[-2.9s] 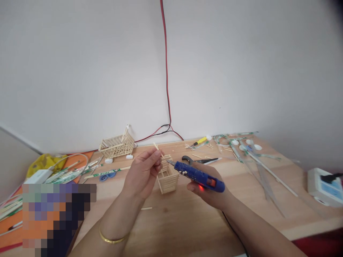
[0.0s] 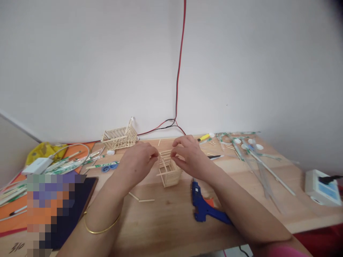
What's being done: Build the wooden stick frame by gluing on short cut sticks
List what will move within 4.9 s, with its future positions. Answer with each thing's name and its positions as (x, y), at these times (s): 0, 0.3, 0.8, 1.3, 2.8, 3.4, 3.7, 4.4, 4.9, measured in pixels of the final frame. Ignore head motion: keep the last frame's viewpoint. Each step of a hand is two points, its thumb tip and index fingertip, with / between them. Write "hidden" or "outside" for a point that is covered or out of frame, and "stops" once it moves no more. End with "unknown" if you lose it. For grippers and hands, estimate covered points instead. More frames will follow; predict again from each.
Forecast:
blue hot glue gun: (203, 206) (203, 206) (203, 206) (203, 206) (203, 206) (203, 206) (203, 206) (206, 198) (200, 167)
short wooden stick: (146, 201) (146, 201) (146, 201) (146, 201) (146, 201) (145, 193) (157, 180) (160, 152) (164, 153)
left hand: (155, 156)/(158, 160) (157, 158)/(160, 162) (159, 162)/(161, 163) (159, 162)/(161, 163) (146, 154)/(132, 168) (138, 196)/(138, 202) (146, 183)/(145, 190) (156, 151)/(157, 154) (158, 152)/(158, 158)
right hand: (174, 156)/(173, 158) (174, 156)/(173, 159) (173, 157)/(172, 159) (173, 158)/(171, 160) (207, 176)/(209, 180) (212, 201)/(209, 201) (203, 186)/(199, 186) (220, 209)/(207, 198) (191, 176)/(199, 174)

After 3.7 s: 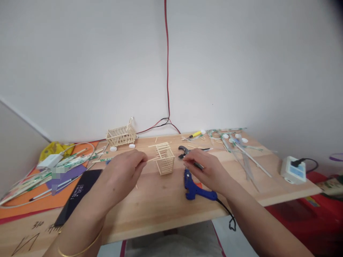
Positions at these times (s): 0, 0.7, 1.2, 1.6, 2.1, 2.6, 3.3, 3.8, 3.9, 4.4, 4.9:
blue hot glue gun: (193, 188) (195, 181) (187, 152) (188, 155) (188, 154) (188, 152) (190, 159) (183, 168) (180, 180) (192, 191) (192, 186)
short wooden stick: (152, 160) (154, 140) (158, 141) (160, 140) (161, 140) (159, 137) (160, 133) (157, 132) (158, 134) (165, 140) (164, 140)
left hand: (143, 161)/(143, 168) (150, 138)/(152, 141) (152, 141)/(153, 146) (153, 140)/(153, 145) (154, 140)/(154, 146) (154, 137)/(156, 140) (162, 134)/(161, 138) (159, 132)/(159, 134) (158, 133)/(159, 135) (160, 141)/(163, 144) (161, 146)/(165, 140)
right hand: (187, 164)/(184, 164) (205, 188)/(195, 180) (178, 158)/(185, 156) (180, 162)/(188, 162) (180, 160)/(185, 160) (181, 157)/(184, 157) (181, 166)/(187, 165) (179, 182)/(184, 171) (182, 196)/(182, 179) (197, 198)/(193, 187) (187, 152)/(183, 151)

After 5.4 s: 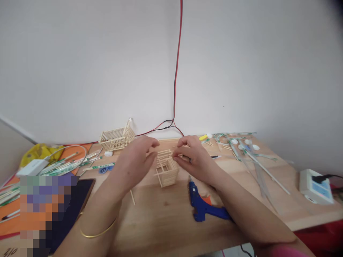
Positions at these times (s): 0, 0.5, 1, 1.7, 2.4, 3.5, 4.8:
short wooden stick: (164, 151) (164, 158) (165, 161) stops
short wooden stick: (133, 197) (133, 197) (133, 197) (133, 197) (133, 197) (138, 200) (182, 176)
left hand: (155, 152)/(159, 149) (155, 162)/(156, 168) (160, 162)/(158, 168) (160, 162)/(159, 168) (158, 162)/(158, 165) (132, 195)/(134, 201) (175, 176)/(177, 176)
right hand: (176, 157)/(174, 159) (171, 160)/(169, 161) (170, 161)/(168, 162) (169, 161)/(167, 162) (171, 160)/(169, 161) (211, 204)/(206, 206) (217, 216)/(201, 200)

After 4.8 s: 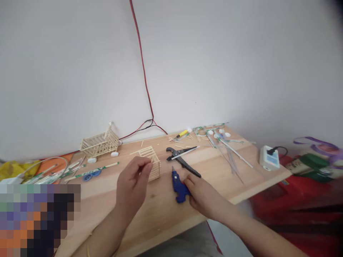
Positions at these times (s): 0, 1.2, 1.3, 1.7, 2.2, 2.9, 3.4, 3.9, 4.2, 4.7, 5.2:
blue hot glue gun: (181, 188) (179, 155) (179, 155) (178, 154) (177, 154) (174, 158) (172, 154) (180, 189) stops
short wooden stick: (152, 162) (145, 142) (145, 142) (145, 142) (145, 143) (137, 139) (135, 138) (146, 144) (148, 146) (151, 145) (141, 151)
left hand: (151, 166)/(153, 165) (144, 145)/(146, 147) (144, 146)/(147, 148) (145, 146)/(147, 149) (144, 146)/(147, 148) (140, 139)/(140, 142) (137, 138)/(138, 141) (145, 149)/(146, 141) (144, 152)/(148, 139) (148, 155)/(153, 141) (132, 151)/(133, 155)
right hand: (195, 196)/(182, 186) (165, 163)/(171, 160) (165, 163)/(171, 161) (165, 162)/(174, 162) (163, 160)/(171, 161) (162, 166)/(169, 165) (164, 161)/(174, 158) (186, 202)/(182, 188) (174, 159)/(170, 156) (156, 154)/(154, 156) (152, 156)/(152, 158)

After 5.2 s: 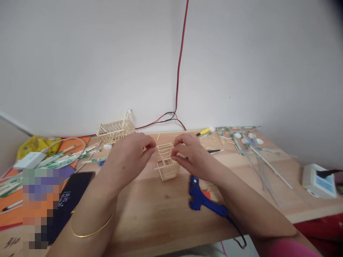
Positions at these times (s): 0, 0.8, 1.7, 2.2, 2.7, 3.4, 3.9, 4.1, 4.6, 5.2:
short wooden stick: (163, 148) (167, 157) (166, 157) (168, 156) (168, 156) (169, 156) (166, 160) (166, 160) (166, 158) hidden
left hand: (153, 147)/(154, 151) (160, 157)/(160, 165) (158, 155)/(156, 162) (159, 156)/(156, 163) (155, 156)/(152, 164) (167, 167)/(169, 166) (175, 171)/(175, 170) (176, 172)/(175, 172) (158, 173)/(161, 176) (151, 184)/(150, 190)
right hand: (175, 156)/(174, 158) (175, 158)/(173, 160) (175, 158)/(174, 159) (177, 158)/(176, 160) (183, 155)/(178, 155) (185, 171)/(179, 156) (180, 171)/(177, 161) (181, 171)/(176, 162) (181, 170)/(181, 169) (173, 186)/(167, 186)

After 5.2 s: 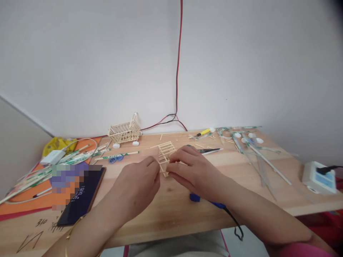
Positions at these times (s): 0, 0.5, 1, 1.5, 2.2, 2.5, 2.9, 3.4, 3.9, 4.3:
left hand: (155, 172)/(155, 178) (165, 170)/(167, 164) (160, 167)/(160, 157) (162, 165)/(166, 159) (161, 162)/(161, 152) (162, 164)/(165, 157) (162, 163)/(166, 159) (162, 163)/(165, 159) (162, 163)/(165, 157) (160, 163)/(161, 153)
right hand: (172, 172)/(168, 173) (175, 159)/(175, 163) (174, 153)/(174, 157) (172, 154)/(174, 157) (174, 154)/(174, 156) (173, 153)/(173, 157) (173, 153)/(173, 157) (176, 150)/(173, 151) (176, 155)/(175, 157) (178, 151)/(176, 152)

